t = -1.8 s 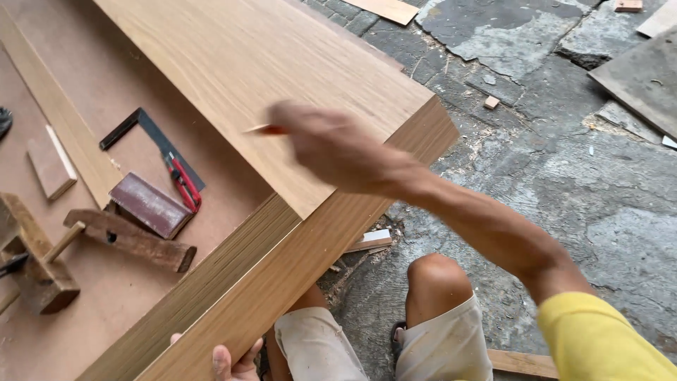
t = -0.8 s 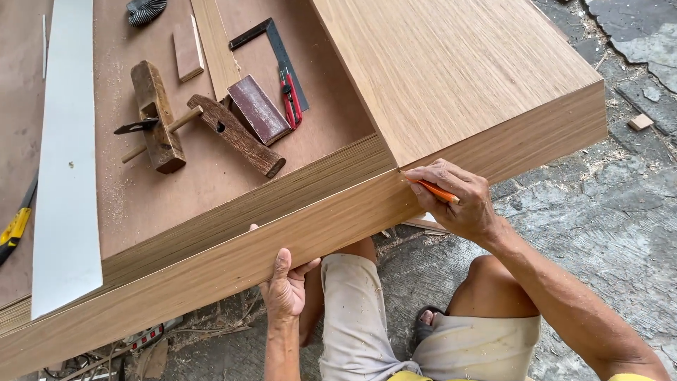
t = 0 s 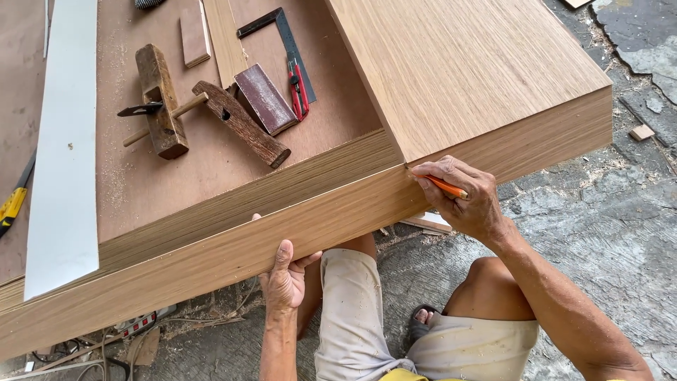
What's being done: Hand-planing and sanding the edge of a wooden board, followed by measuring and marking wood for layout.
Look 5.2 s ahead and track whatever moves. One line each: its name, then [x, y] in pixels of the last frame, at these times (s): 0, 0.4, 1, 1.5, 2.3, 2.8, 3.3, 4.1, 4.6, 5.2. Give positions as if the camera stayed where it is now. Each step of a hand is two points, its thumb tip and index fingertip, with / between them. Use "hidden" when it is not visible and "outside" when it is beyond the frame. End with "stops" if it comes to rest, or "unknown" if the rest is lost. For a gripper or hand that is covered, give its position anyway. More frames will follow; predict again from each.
long wood-grain laminate strip: [270, 243] [278, 253] [165, 296] [168, 211] [92, 183] [96, 140] [72, 127] [48, 169] [46, 156] [80, 151]
orange pencil: [444, 186] [507, 206] [493, 206] [440, 267] [307, 98] [315, 28] [298, 20] [320, 17] hidden hidden
metal try square with black handle: [288, 37] [288, 37] [288, 37] [288, 37] [288, 37] [288, 37] [275, 27] [319, 31] [294, 53] [243, 98]
left hand: [286, 243]/[257, 221] [279, 264]/[248, 237] [254, 288]/[221, 250] [185, 220]/[182, 225] [129, 313]/[120, 281] [108, 284]/[116, 256] [110, 322]/[121, 294] [112, 315]/[120, 297] [103, 310]/[105, 292] [114, 268]/[103, 252]
right hand: [420, 179]/[413, 171] [483, 189]/[472, 173] [467, 230]/[468, 196] [412, 273]/[421, 270] [295, 103]/[301, 101] [314, 49]/[323, 41] [302, 39]/[307, 37] [317, 17]/[317, 29] unknown

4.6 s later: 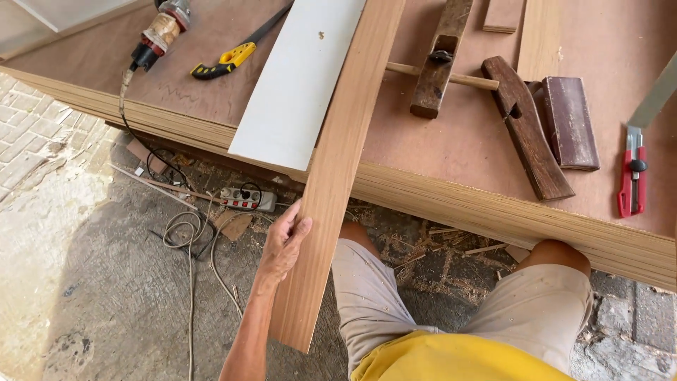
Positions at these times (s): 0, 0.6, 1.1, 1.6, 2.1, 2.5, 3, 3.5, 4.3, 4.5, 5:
long wood-grain laminate strip: [365, 64] [392, 76] [386, 93] [386, 93] [393, 95] [394, 96] [396, 90] [396, 90] [396, 89] [398, 88] [403, 87]
orange pencil: hidden hidden [469, 219] [448, 234] [422, 209] [406, 199] [406, 196] [406, 197] [404, 196] [405, 196] [412, 186]
metal try square with black handle: [615, 90] [599, 132] [445, 235] [372, 173] [354, 188] [346, 176] [346, 173] [346, 173] [346, 174] [346, 172] [354, 159]
left hand: [307, 218]/[304, 198] [339, 191]/[324, 164] [428, 305]/[447, 309] [409, 242]/[402, 239] [370, 233]/[342, 203] [391, 227]/[361, 185] [384, 225]/[368, 183] [384, 226]/[368, 183] [384, 225]/[368, 183] [388, 220]/[368, 183] [398, 206]/[376, 172]

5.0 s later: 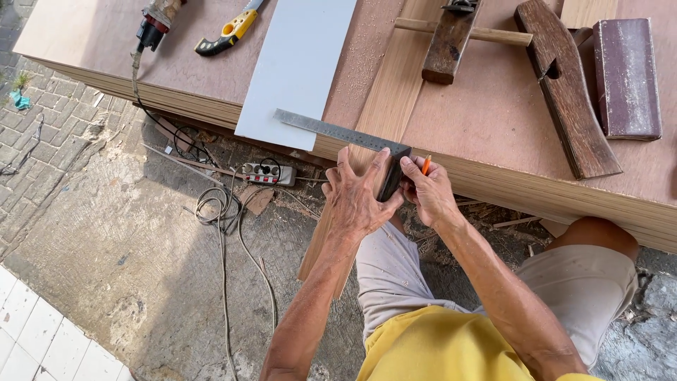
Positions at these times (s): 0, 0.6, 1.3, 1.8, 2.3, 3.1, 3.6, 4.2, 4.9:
long wood-grain laminate strip: [403, 58] [405, 52] [406, 55] [412, 50] [393, 48] [382, 44] [380, 48] [380, 55] [380, 56]
orange pencil: [425, 166] [425, 161] [417, 161] [511, 112] stops
metal try square with black handle: [360, 139] [361, 133] [361, 132] [358, 134] [355, 131] [348, 129] stops
red utility knife: [639, 205] [639, 205] [639, 205] [639, 205] [669, 97] [342, 110] [342, 109] [366, 116] [346, 115]
left hand: [406, 191]/[382, 153] [405, 187]/[384, 147] [400, 187]/[384, 146] [401, 185]/[385, 143] [400, 183]/[383, 140] stops
right hand: [402, 157]/[400, 167] [401, 153]/[400, 162] [407, 164]/[405, 165] [579, 84]/[590, 70] outside [400, 135]/[381, 115] [413, 141]/[381, 123] [447, 150]/[410, 134] [451, 138]/[420, 120]

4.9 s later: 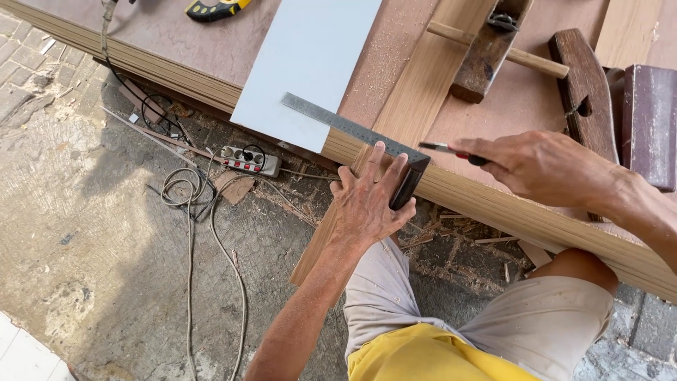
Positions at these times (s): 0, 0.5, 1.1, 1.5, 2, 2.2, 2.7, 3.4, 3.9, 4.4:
long wood-grain laminate strip: [434, 64] [424, 61] [427, 67] [422, 71] [411, 77] [416, 75] [419, 68] [423, 66] [417, 71] [417, 71]
red utility knife: [465, 156] [405, 142] [425, 149] [446, 158] [463, 141] [419, 144] [410, 142] [442, 155] [486, 159] [408, 143]
right hand: [484, 163]/[451, 138] [421, 151]/[400, 126] [447, 158]/[415, 138] [476, 165]/[438, 147] [483, 157]/[455, 128] [437, 152]/[416, 129] [426, 152]/[400, 131] [473, 163]/[433, 146] [505, 174]/[480, 142] [424, 151]/[406, 128]

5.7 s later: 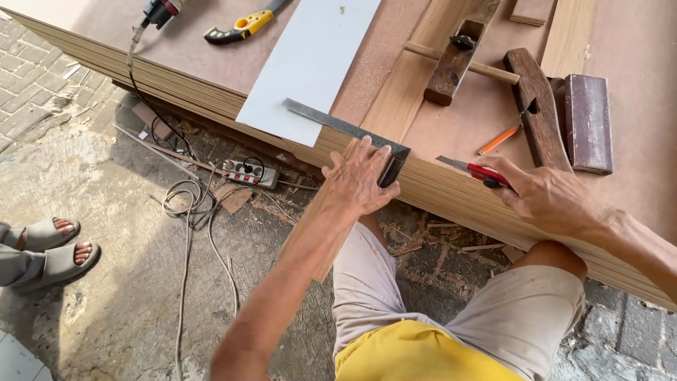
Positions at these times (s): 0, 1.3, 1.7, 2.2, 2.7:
metal try square with black handle: [360, 133] [409, 185] [459, 163] [597, 158] [588, 133]
red utility knife: [483, 174] [635, 156] stops
left hand: [398, 187]/[386, 148] [448, 265]/[421, 207] [400, 225]/[387, 203] [375, 217]/[375, 209] [374, 214]/[373, 205]
right hand: [500, 189]/[484, 157] [436, 241]/[433, 239] [490, 229]/[477, 228] [566, 205]/[548, 198] [564, 186]/[554, 180]

